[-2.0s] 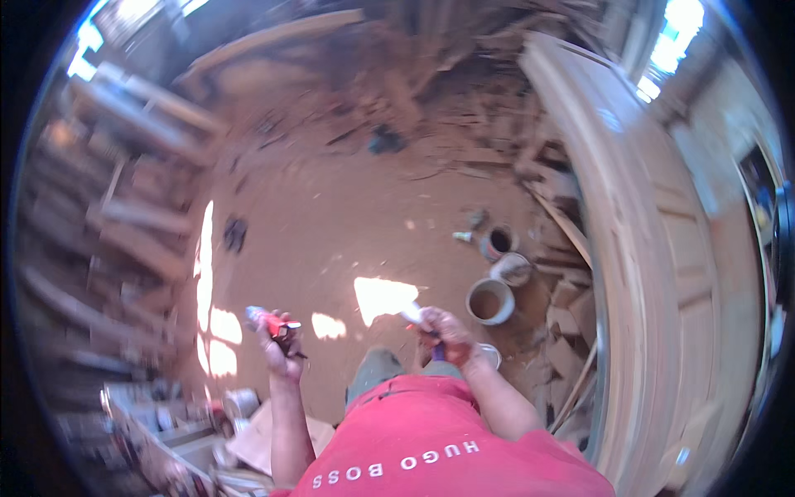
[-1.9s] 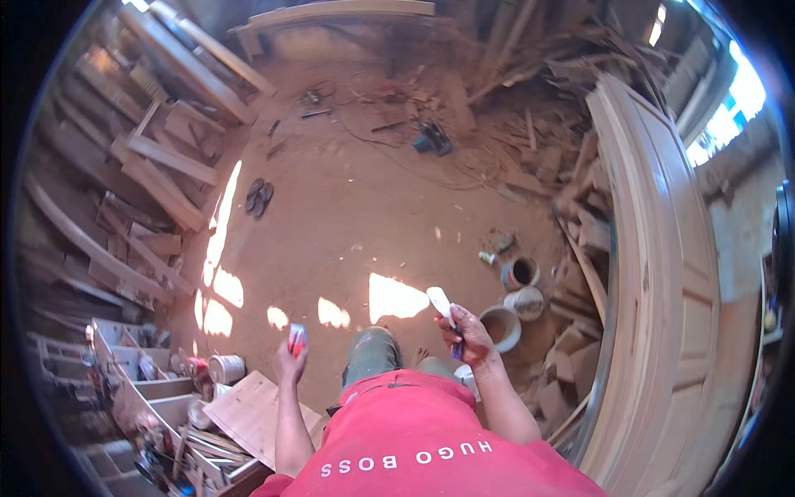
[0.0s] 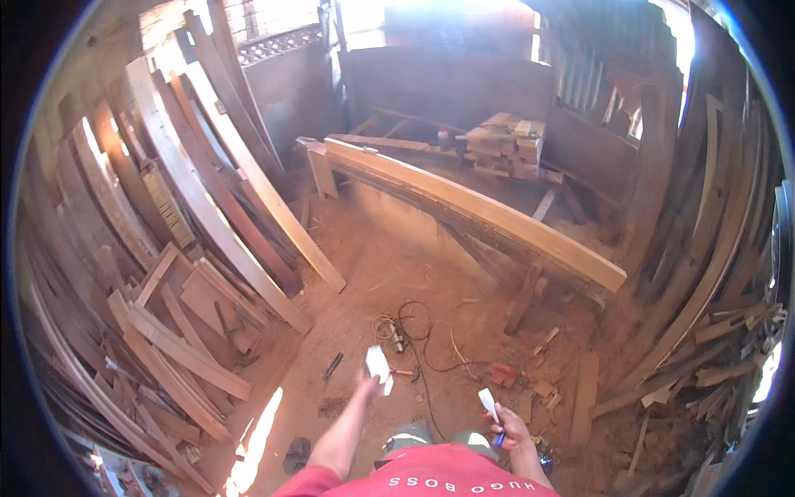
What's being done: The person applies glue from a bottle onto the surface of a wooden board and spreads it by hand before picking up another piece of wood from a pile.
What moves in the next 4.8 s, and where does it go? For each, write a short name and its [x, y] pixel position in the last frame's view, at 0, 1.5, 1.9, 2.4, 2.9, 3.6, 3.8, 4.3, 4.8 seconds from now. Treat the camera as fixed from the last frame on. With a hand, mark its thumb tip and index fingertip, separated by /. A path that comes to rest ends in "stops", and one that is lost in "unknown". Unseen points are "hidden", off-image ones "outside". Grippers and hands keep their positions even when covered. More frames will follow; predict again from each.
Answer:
small white glue bottle: [488, 403] [408, 179] [396, 165] [394, 160] [395, 159] [397, 158] [400, 157] [398, 159] [403, 164]
dark pencil: hidden [404, 178] [392, 165] [390, 160] [385, 162] [395, 162] [392, 157] [389, 160] hidden
purple utility knife: [499, 437] [429, 182] [414, 165] hidden hidden hidden hidden hidden hidden
left hand: [415, 373]/[413, 371] [405, 175]/[411, 178] [406, 165]/[401, 165] [391, 155]/[396, 159] [393, 161]/[395, 162] [401, 160]/[402, 163] [402, 156]/[405, 161] [399, 161]/[403, 164] [404, 165]/[405, 164]
right hand: [525, 410]/[516, 414] [422, 173]/[421, 177] [409, 159]/[409, 161] [407, 153]/[408, 157] [403, 155]/[403, 156] [404, 151]/[403, 156] [404, 151]/[404, 156] [404, 151]/[404, 156] [411, 158]/[410, 166]

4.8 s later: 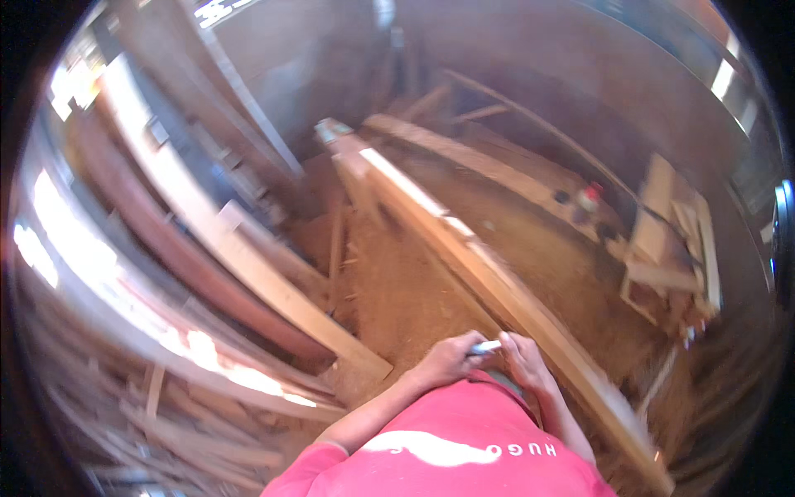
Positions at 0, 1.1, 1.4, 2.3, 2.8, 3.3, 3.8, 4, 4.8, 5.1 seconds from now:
small white glue bottle: [482, 348] [428, 337] [450, 353] [455, 352] [455, 354] [451, 359] [451, 362] [451, 363] [450, 335] [460, 338]
dark pencil: hidden [407, 330] [429, 341] [439, 345] [437, 350] [436, 354] [440, 357] [440, 357] [428, 330] [436, 334]
purple utility knife: hidden [565, 339] [509, 373] [503, 376] [513, 347] hidden hidden hidden [508, 372] [496, 377]
small orange bottle cap: hidden hidden hidden [480, 334] [483, 338] [480, 349] [483, 353] [474, 343] [447, 314] [462, 319]
left hand: [485, 357]/[485, 345] [427, 326]/[440, 323] [453, 341]/[464, 337] [464, 347]/[472, 341] [466, 351]/[470, 345] [467, 359]/[468, 352] [469, 362]/[467, 354] [469, 362]/[467, 355] [456, 342]/[454, 326] [465, 347]/[461, 331]
right hand: [504, 339]/[496, 350] [567, 306]/[558, 299] [498, 332]/[497, 312] [485, 334]/[486, 325] [485, 342]/[485, 332] [485, 353]/[483, 344] [486, 356]/[486, 348] [485, 357]/[486, 349] [484, 332]/[491, 333] [474, 340]/[487, 307]

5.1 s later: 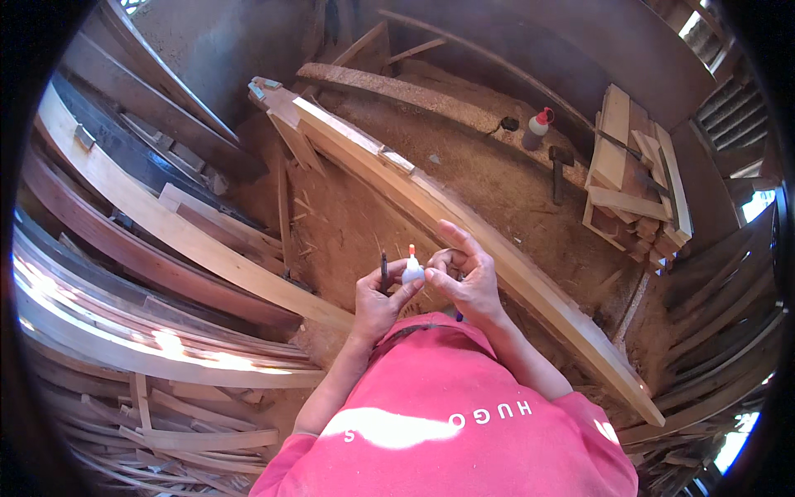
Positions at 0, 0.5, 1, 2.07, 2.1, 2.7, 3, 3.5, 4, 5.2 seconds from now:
small white glue bottle: [412, 272] [415, 271] [416, 271] [420, 276] [419, 276] [414, 272] [421, 263] [405, 260] [401, 257] [415, 256]
dark pencil: [384, 271] [386, 269] [387, 271] [390, 275] [389, 275] [382, 273] [398, 263] [385, 261] [381, 259] [386, 256]
purple utility knife: [460, 313] [458, 316] [460, 319] hidden hidden [498, 344] hidden hidden hidden hidden
small orange bottle cap: [411, 250] [415, 251] [417, 251] [422, 256] [422, 256] [411, 251] [428, 243] [409, 236] [412, 234] [423, 229]
left hand: [419, 282]/[413, 263] [422, 282]/[415, 263] [422, 282]/[415, 263] [425, 287]/[418, 265] [424, 287]/[418, 265] [418, 282]/[412, 263] [428, 274]/[423, 255] [411, 266]/[406, 250] [412, 264]/[406, 247] [422, 264]/[415, 242]
right hand: [427, 272]/[438, 232] [430, 279]/[448, 224] [432, 278]/[453, 221] [429, 289]/[448, 227] [429, 288]/[449, 227] [490, 333]/[490, 340] [491, 348]/[489, 346] [496, 340]/[494, 338] [492, 277]/[495, 271] [426, 256]/[447, 204]

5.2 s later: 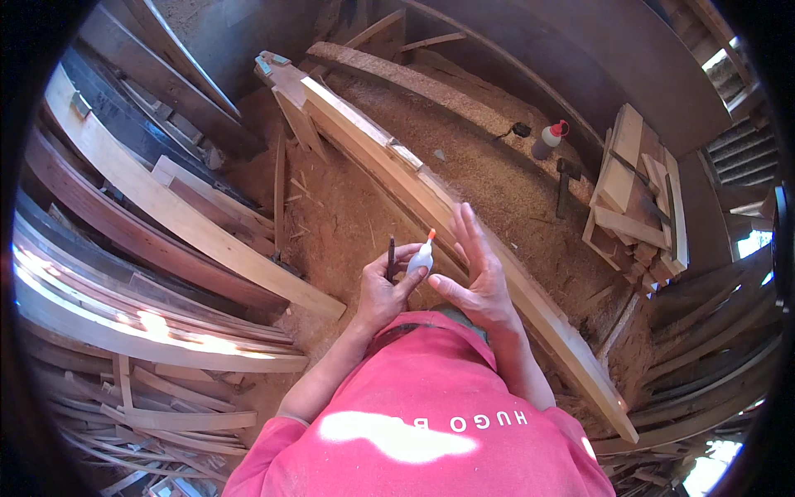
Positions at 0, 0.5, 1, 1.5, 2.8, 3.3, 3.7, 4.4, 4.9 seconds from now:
small white glue bottle: [420, 261] [407, 266] [377, 225] [405, 193] [349, 188] [349, 191] [349, 178] [323, 162] [321, 160]
dark pencil: [390, 258] [386, 268] [362, 231] hidden [331, 188] [331, 191] [331, 176] [308, 157] [306, 154]
left hand: [426, 271]/[421, 247] [412, 277]/[411, 256] [373, 232]/[375, 218] [402, 199]/[405, 189] [353, 190]/[349, 185] [352, 194]/[348, 188] [350, 182]/[348, 174] [323, 168]/[323, 159] [320, 166]/[321, 156]
right hand: [435, 266]/[461, 212] [431, 250]/[440, 242] [396, 214]/[407, 217] [441, 186]/[443, 189] [414, 165]/[414, 163] [415, 176]/[414, 178] [431, 175]/[433, 177] [412, 200]/[426, 180] [416, 200]/[426, 181]

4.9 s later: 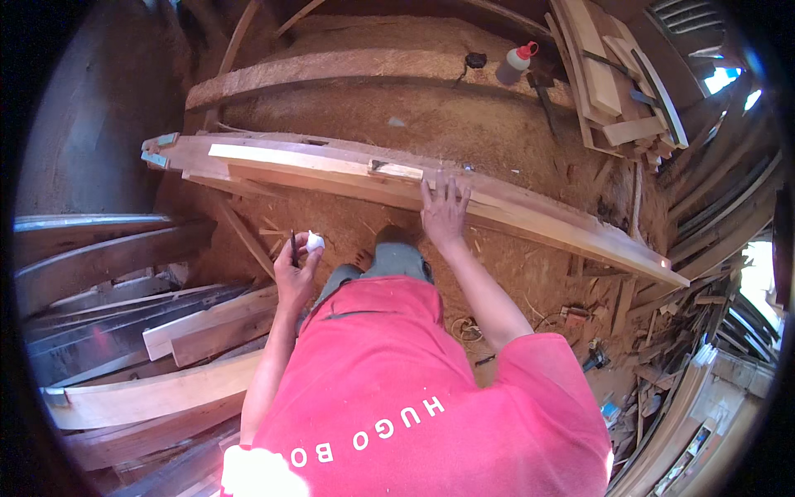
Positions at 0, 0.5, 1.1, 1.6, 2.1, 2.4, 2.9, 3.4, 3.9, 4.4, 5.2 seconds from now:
small white glue bottle: [314, 242] [345, 220] [376, 211] [432, 200] [444, 190] [440, 190] [441, 189] [443, 189] [406, 204] [367, 197] [368, 200]
dark pencil: [293, 248] [321, 222] [354, 212] [397, 196] [296, 251] [297, 264] [306, 248] [304, 258] [293, 224] [290, 174] [289, 178]
left hand: [319, 251]/[310, 238] [348, 226]/[339, 212] [381, 218]/[373, 205] [420, 206]/[416, 198] [308, 253]/[304, 255] [309, 267]/[306, 268] [318, 250]/[315, 251] [315, 258]/[313, 258] [299, 223]/[300, 218] [283, 183]/[293, 161] [280, 188]/[292, 161]
right hand: [429, 208]/[427, 182] [431, 225]/[422, 202] [435, 210]/[424, 189] [436, 205]/[427, 201] [444, 191]/[447, 188] [440, 191]/[443, 191] [441, 192]/[443, 190] [442, 190]/[443, 189] [406, 207]/[408, 205] [366, 199]/[369, 204] [367, 197]/[367, 204]

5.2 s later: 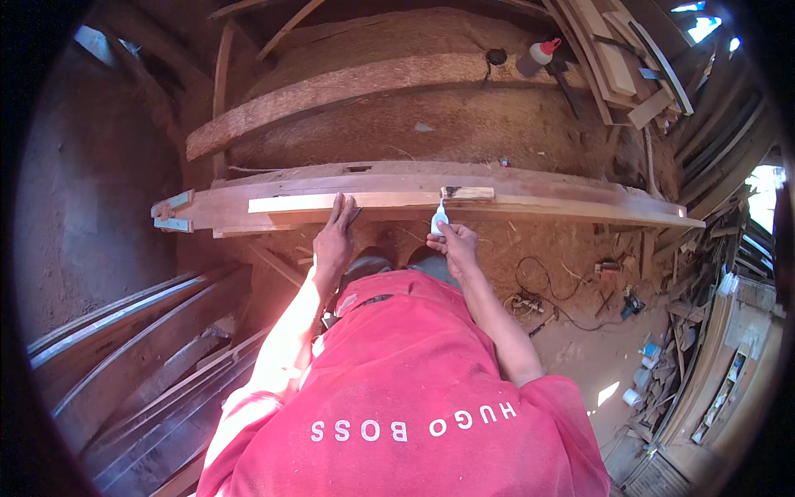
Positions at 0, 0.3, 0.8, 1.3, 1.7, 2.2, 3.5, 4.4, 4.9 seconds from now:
small white glue bottle: [440, 222] [445, 222] [453, 223] [454, 222] [451, 220] [461, 220] [483, 220] [492, 219] [492, 219]
right hand: [440, 221]/[438, 226] [446, 224]/[445, 228] [455, 223]/[456, 226] [456, 222]/[457, 225] [453, 220]/[454, 224] [464, 220]/[464, 224] [486, 218]/[485, 223] [496, 218]/[495, 224] [494, 219]/[493, 225]

